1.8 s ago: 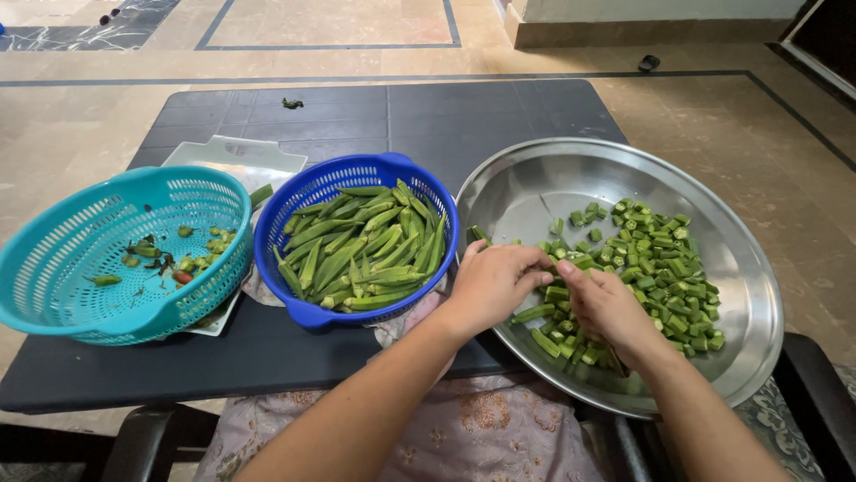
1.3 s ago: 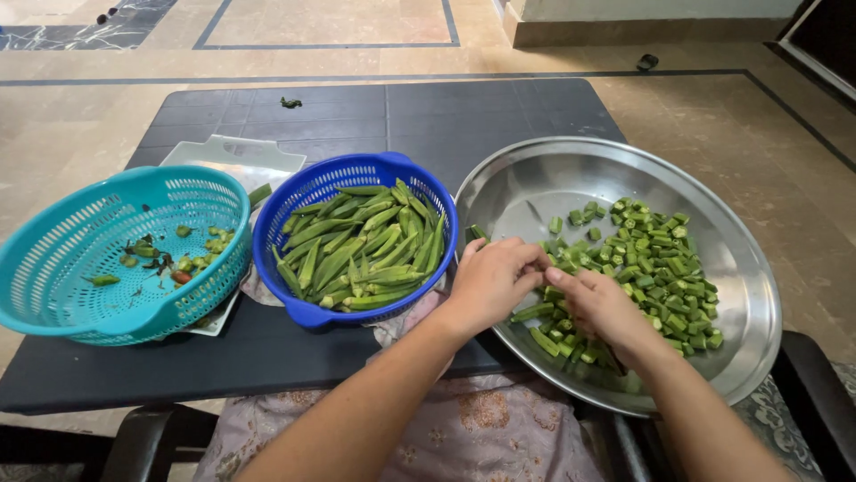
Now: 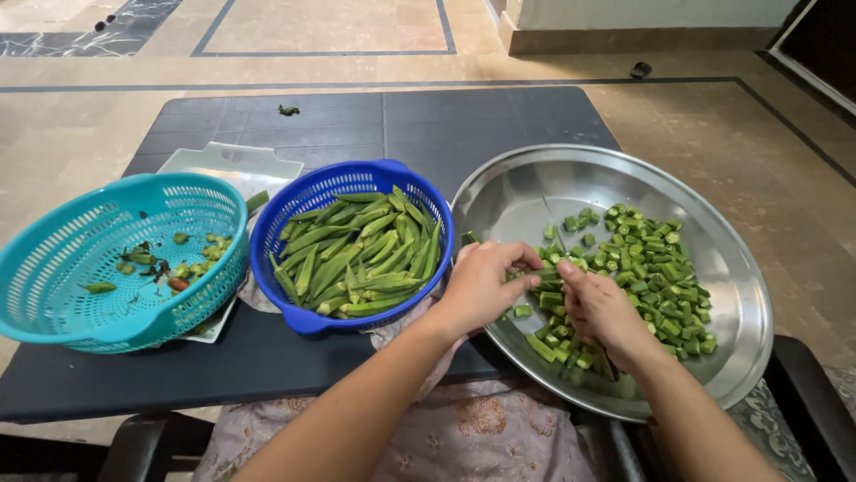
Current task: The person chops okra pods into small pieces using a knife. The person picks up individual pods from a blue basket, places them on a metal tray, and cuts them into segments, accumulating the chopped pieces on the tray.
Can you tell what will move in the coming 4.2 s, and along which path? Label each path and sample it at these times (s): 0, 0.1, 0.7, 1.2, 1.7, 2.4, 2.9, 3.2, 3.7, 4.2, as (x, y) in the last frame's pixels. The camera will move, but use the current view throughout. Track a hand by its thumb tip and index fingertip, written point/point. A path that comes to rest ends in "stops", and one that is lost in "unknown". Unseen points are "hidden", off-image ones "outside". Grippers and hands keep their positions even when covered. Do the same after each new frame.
kitchen knife: (564, 252) (563, 251) (558, 253) (560, 256) (569, 244) (573, 247) (558, 254) (579, 242) (593, 243) (599, 245)
okra pod: (540, 348) (540, 348) (540, 348) (540, 348) (540, 348) (556, 268) (542, 269) hidden hidden hidden
okra pod: hidden hidden hidden hidden hidden hidden hidden hidden (528, 257) (574, 260)
left hand: (538, 282)/(536, 269) (537, 284)/(537, 269) (537, 277)/(525, 256) (533, 272)/(522, 253) (528, 339)/(542, 330) (542, 286)/(539, 277) (527, 272)/(533, 259) (511, 269)/(521, 251) (518, 276)/(506, 263) (550, 268)/(554, 253)
right hand: (568, 265)/(576, 301) (567, 264)/(583, 304) (558, 266)/(572, 301) (555, 268)/(573, 299) (573, 253)/(582, 303) (565, 265)/(571, 289) (562, 265)/(577, 309) (582, 261)/(588, 299) (606, 257)/(614, 275) (594, 271)/(592, 293)

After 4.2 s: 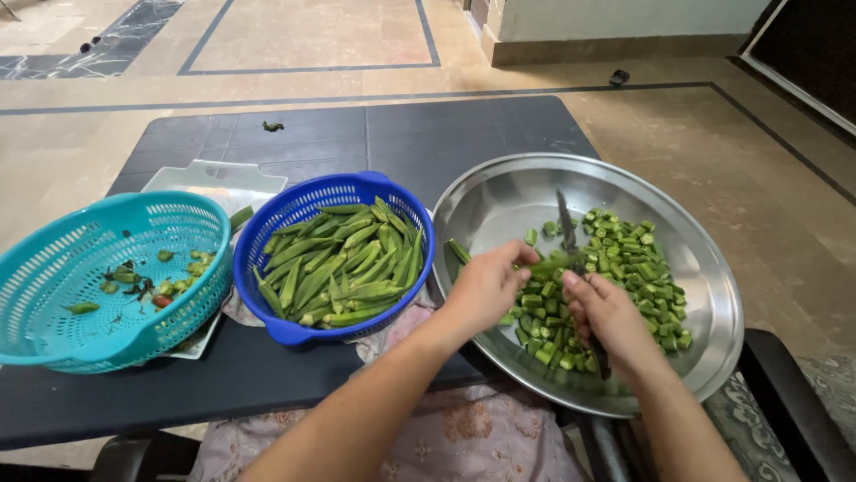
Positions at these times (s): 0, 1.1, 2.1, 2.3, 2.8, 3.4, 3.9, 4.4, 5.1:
kitchen knife: (572, 250) (562, 252) (590, 249) (571, 253) (557, 255) (545, 265) (592, 267) (595, 268) (564, 260)
okra pod: (548, 266) (543, 272) (543, 272) (548, 274) (558, 276) (542, 286) hidden hidden hidden
left hand: (526, 275)/(530, 260) (526, 279)/(531, 265) (524, 281)/(523, 268) (528, 279)/(522, 267) (533, 280)/(537, 271) (535, 286)/(533, 274) (500, 302)/(500, 298) (499, 300)/(501, 293) (510, 274)/(515, 262)
right hand: (569, 276)/(568, 298) (571, 268)/(579, 312) (584, 266)/(586, 305) (590, 266)/(568, 287) (558, 279)/(563, 309) (556, 274)/(573, 330) (606, 259)/(586, 311) (617, 258)/(591, 306) (564, 276)/(563, 308)

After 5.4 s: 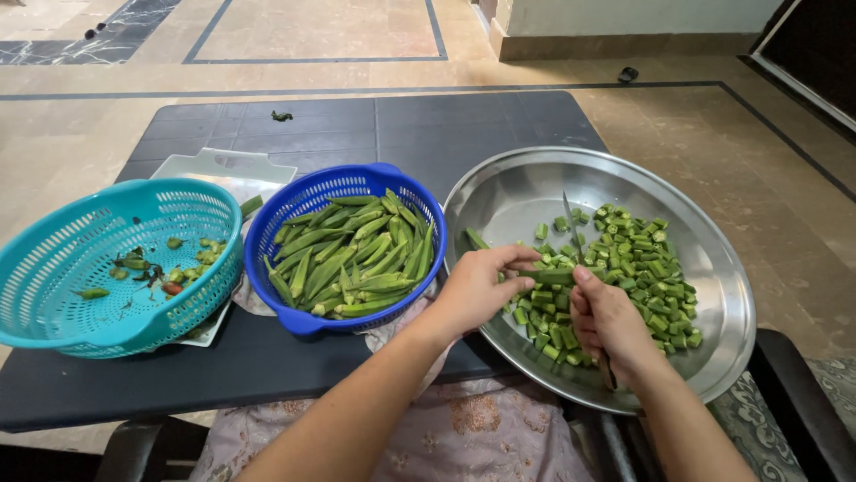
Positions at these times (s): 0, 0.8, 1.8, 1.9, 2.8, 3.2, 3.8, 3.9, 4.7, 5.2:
kitchen knife: (579, 252) (575, 254) (571, 254) (569, 255) (558, 258) (565, 259) (584, 261) (588, 263) (591, 253) (579, 257)
okra pod: (518, 247) (518, 247) (518, 247) (518, 247) (518, 247) (519, 249) (519, 250) (520, 250) (538, 261) (564, 271)
left hand: (530, 284)/(537, 260) (533, 283)/(534, 265) (539, 290)/(544, 280) (539, 289)/(544, 279) (540, 296)/(541, 282) (505, 287)/(519, 264) (510, 270)/(513, 260) (514, 270)/(518, 265) (522, 276)/(517, 264) (553, 282)/(554, 265)
right hand: (580, 268)/(588, 311) (579, 269)/(581, 306) (571, 272)/(577, 310) (572, 272)/(577, 310) (562, 274)/(571, 313) (572, 270)/(579, 314) (609, 259)/(588, 311) (610, 257)/(588, 310) (597, 264)/(586, 302) (581, 269)/(584, 305)

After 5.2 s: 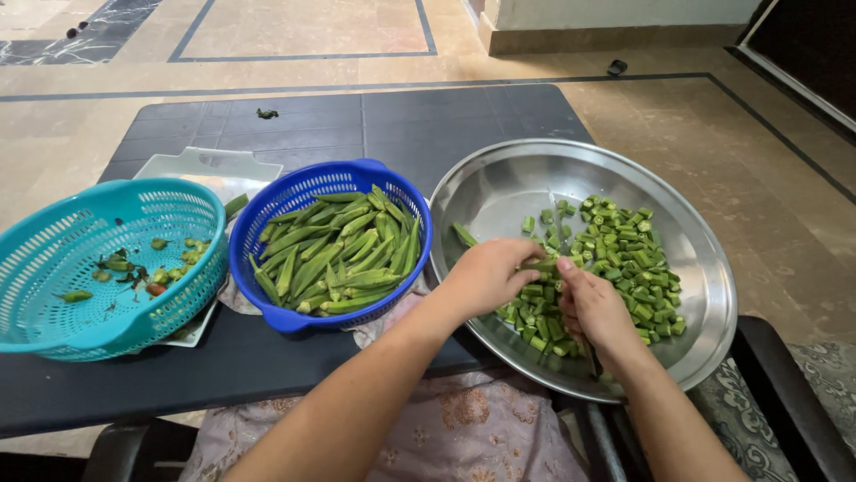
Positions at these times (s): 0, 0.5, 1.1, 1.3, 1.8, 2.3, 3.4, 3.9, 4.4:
kitchen knife: (563, 249) (562, 249) (556, 254) (574, 249) (582, 246) (576, 246) (552, 249) stops
left hand: (537, 275)/(539, 258) (537, 273)/(530, 259) (528, 279)/(518, 267) (493, 249)/(502, 241) (499, 306)/(497, 285) (519, 275)/(520, 266) (532, 278)/(521, 259) (537, 285)/(530, 262) (533, 284)/(521, 264)
right hand: (565, 261)/(569, 297) (562, 262)/(571, 296) (567, 261)/(570, 300) (587, 252)/(574, 297) (593, 250)/(577, 292) (570, 260)/(571, 293) (565, 260)/(579, 307) (557, 266)/(564, 305) (552, 266)/(562, 302)

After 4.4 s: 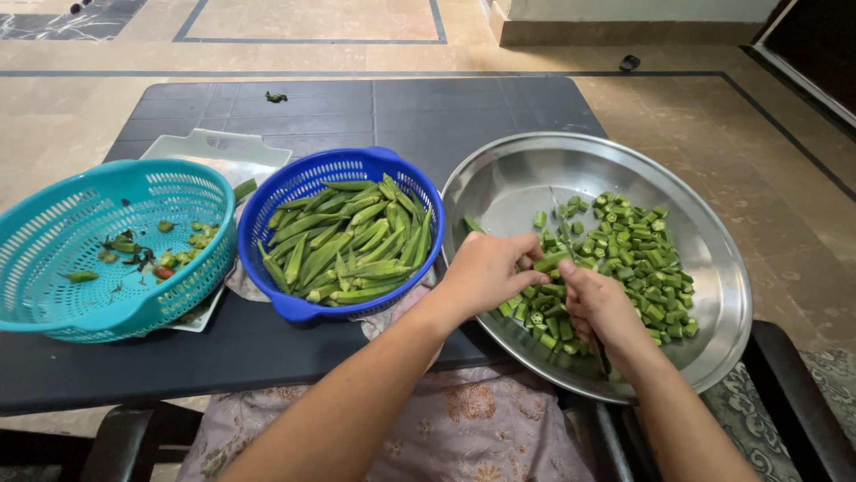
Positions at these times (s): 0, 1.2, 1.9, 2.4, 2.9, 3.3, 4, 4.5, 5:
kitchen knife: (570, 249) (592, 241) (559, 249) (562, 251) (551, 255) (545, 257) (592, 254) (553, 248) (558, 249)
okra pod: hidden hidden (512, 310) (512, 310) (512, 310) (512, 310) (523, 317) (545, 269) (544, 273)
left hand: (546, 279)/(534, 258) (505, 308)/(503, 284) (536, 274)/(534, 264) (532, 279)/(537, 266) (535, 282)/(527, 268) (539, 288)/(528, 273) (506, 322)/(508, 314) (534, 277)/(532, 270) (534, 281)/(533, 273)
right hand: (566, 261)/(574, 298) (602, 251)/(588, 292) (559, 272)/(567, 299) (572, 264)/(577, 306) (552, 269)/(563, 302) (554, 270)/(570, 316) (605, 251)/(589, 299) (559, 266)/(560, 296) (559, 268)/(567, 300)

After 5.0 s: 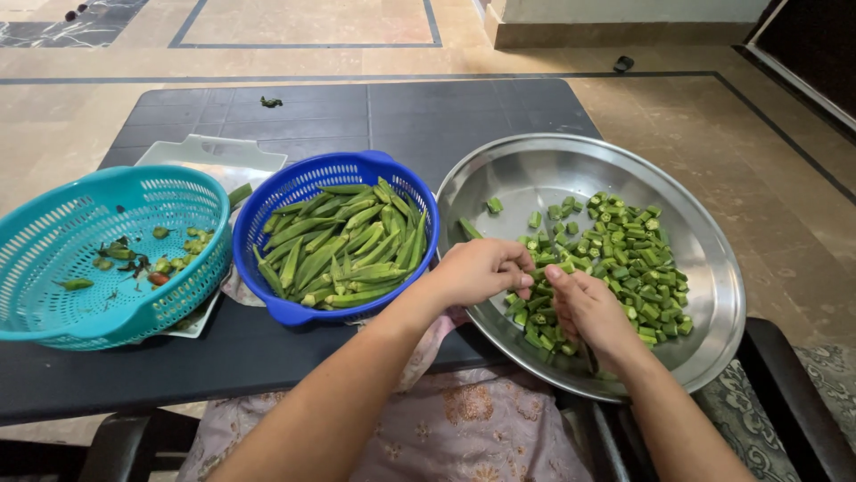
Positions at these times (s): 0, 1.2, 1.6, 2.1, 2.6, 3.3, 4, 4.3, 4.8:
kitchen knife: (551, 250) (588, 237) (574, 249) (564, 244) (561, 249) (548, 252) (619, 241) (593, 239) (590, 240)
okra pod: (469, 230) (473, 226) (545, 259) (548, 264) (545, 263) (532, 261) hidden hidden hidden
pile of chopped okra: (609, 269) (609, 269) (609, 269) (609, 269) (609, 269) (609, 269) (586, 280) stops
left hand: (528, 282)/(527, 275) (481, 241)/(486, 242) (535, 267)/(535, 258) (533, 276)/(540, 259) (537, 275)/(532, 262) (520, 274)/(523, 260) (496, 238)/(499, 199) (529, 289)/(537, 261) (533, 282)/(534, 246)
right hand: (553, 269)/(561, 301) (598, 247)/(584, 286) (554, 267)/(565, 289) (561, 263)/(564, 292) (567, 258)/(575, 303) (559, 262)/(570, 308) (639, 268)/(633, 253) (598, 254)/(604, 233) (603, 254)/(595, 246)

